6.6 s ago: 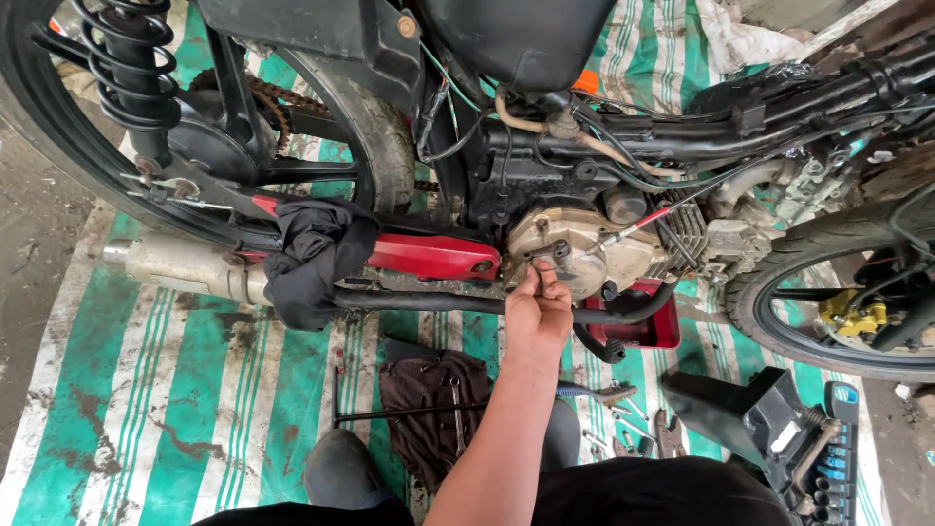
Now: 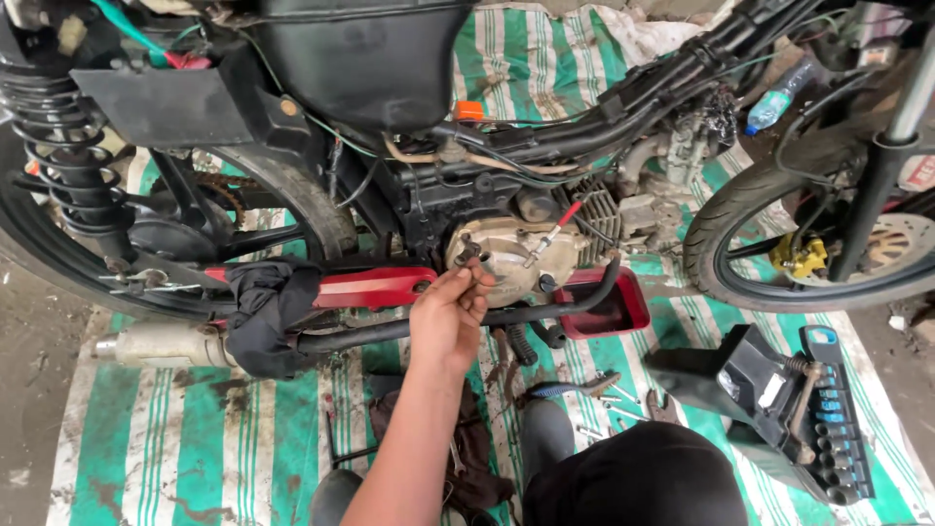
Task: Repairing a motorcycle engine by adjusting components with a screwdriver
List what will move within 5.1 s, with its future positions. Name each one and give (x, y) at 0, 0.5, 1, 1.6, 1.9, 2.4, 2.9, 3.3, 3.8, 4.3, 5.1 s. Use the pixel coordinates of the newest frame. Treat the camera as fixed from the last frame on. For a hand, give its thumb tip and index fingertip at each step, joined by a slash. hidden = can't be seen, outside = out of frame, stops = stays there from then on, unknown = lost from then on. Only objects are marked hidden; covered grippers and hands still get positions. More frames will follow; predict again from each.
clutch cable with red sleeve: (562, 222) (562, 222) (562, 222) (569, 215) (582, 226) (583, 230) (567, 213) (537, 192) (537, 192) (537, 192) (564, 237)
small dark clutch lever arm: (472, 251) (479, 248) (491, 247) (492, 243) (494, 256) (490, 268) (484, 270) (492, 269) (489, 265) stops
silver socket wrench: hidden hidden hidden hidden hidden hidden (519, 305) (537, 316) (536, 323) (540, 318) (568, 375)
left hand: (469, 272)/(473, 266) (467, 263)/(476, 257) (470, 262)/(488, 253) (480, 255)/(491, 249) (492, 271)/(502, 264) (493, 274)/(501, 280) (479, 279)/(472, 254) (484, 278)/(486, 278) (472, 273)/(478, 272) (473, 275)/(475, 279) (574, 402)/(577, 392)

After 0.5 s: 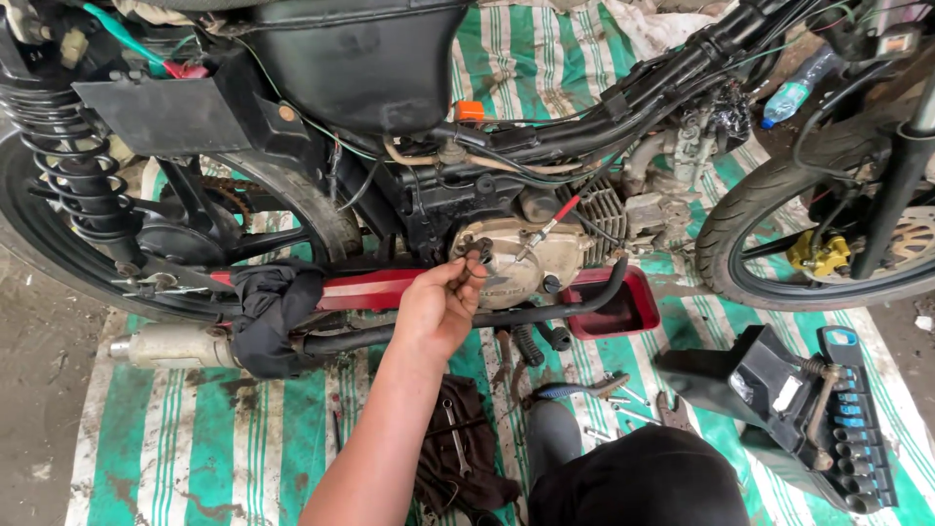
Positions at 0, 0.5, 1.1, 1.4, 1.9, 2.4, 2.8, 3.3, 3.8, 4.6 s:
clutch cable with red sleeve: (558, 218) (558, 218) (564, 215) (576, 226) (574, 230) (556, 213) (523, 193) (523, 193) (523, 193) (551, 239)
small dark clutch lever arm: (476, 248) (488, 246) (489, 243) (490, 257) (486, 268) (478, 270) (487, 270) (484, 265) stops
silver socket wrench: hidden hidden hidden hidden hidden (514, 306) (532, 316) (532, 324) (537, 318) (563, 377)
left hand: (463, 263)/(473, 257) (467, 263)/(485, 253) (477, 255)/(489, 249) (489, 271)/(498, 265) (490, 275)/(497, 280) (472, 280)/(465, 255) (477, 279)/(480, 279) (466, 273)/(472, 272) (468, 276)/(469, 280) (567, 405)/(573, 394)

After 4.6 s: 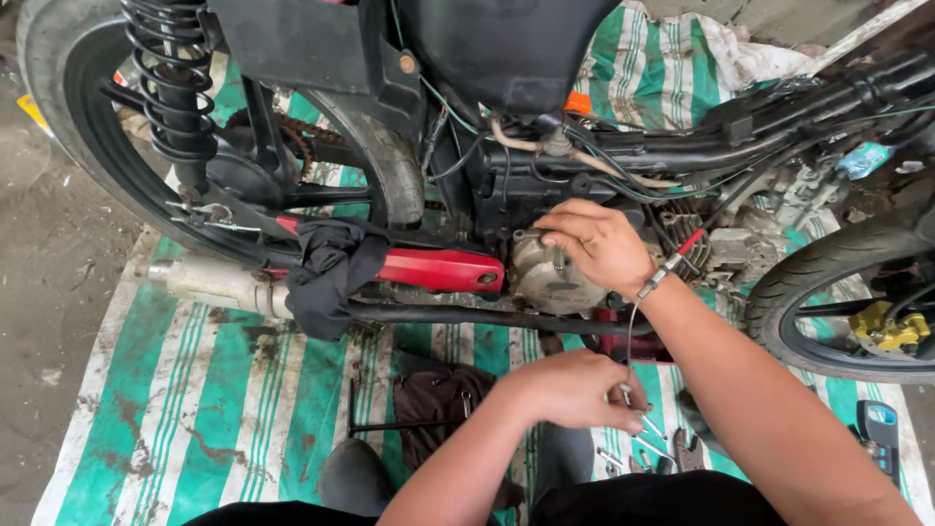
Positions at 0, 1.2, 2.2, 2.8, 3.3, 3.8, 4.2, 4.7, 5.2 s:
clutch cable with red sleeve: (679, 253) (650, 236) (638, 221) (637, 220) stops
silver socket wrench: (627, 394) (530, 241) (527, 263) stops
left hand: (632, 425)/(630, 413) (531, 242)/(536, 230) (526, 266)/(535, 249) (528, 262)/(535, 250) (526, 258)/(532, 246) (524, 258)/(531, 246) (524, 259)/(532, 250) (527, 266)/(533, 257) (528, 267)/(534, 258)
right hand: (545, 235)/(537, 222) (543, 237)/(537, 226) (543, 256)/(538, 244) (543, 257)/(538, 246) (542, 256)/(540, 245) (550, 253)/(544, 241) (556, 249)/(546, 241) stops

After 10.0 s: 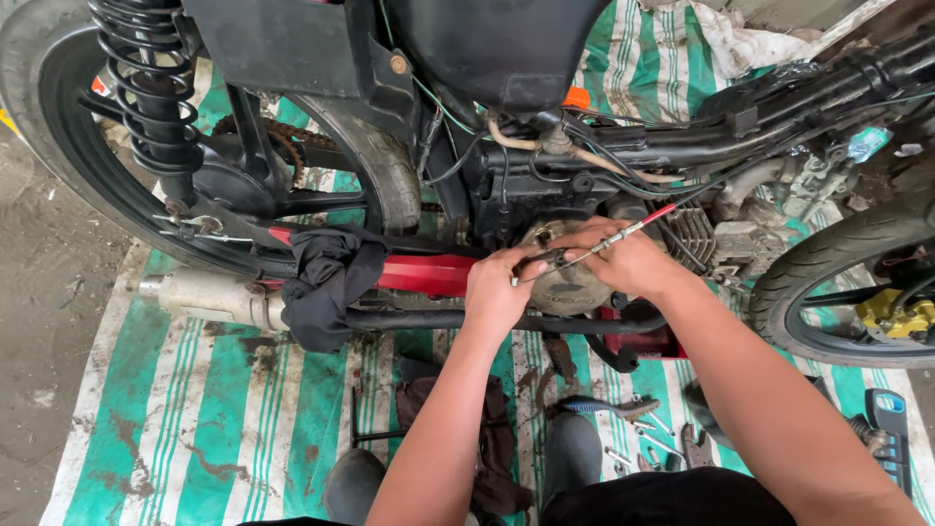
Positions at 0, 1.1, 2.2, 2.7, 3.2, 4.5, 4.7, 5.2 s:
left hand: (541, 262)/(539, 248) (524, 273)/(535, 261) (536, 278)/(536, 267) stops

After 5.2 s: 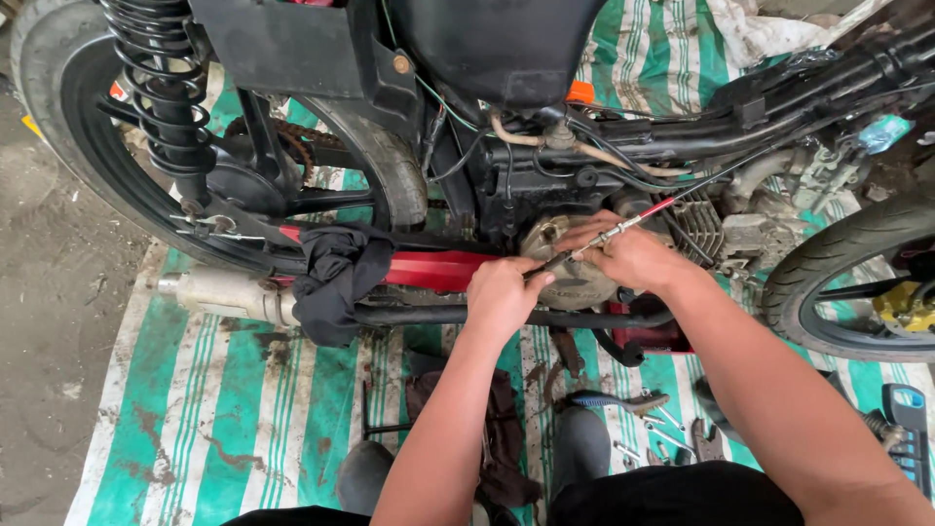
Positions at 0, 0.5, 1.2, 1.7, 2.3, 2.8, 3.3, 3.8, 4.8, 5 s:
left hand: (542, 278)/(541, 268) (520, 288)/(518, 246) (542, 283)/(536, 272) (547, 285)/(542, 277) (546, 288)/(544, 279) (516, 275)/(521, 259) (554, 285)/(542, 261) (548, 282)/(539, 262) (538, 290)/(548, 278) (535, 294)/(545, 269)

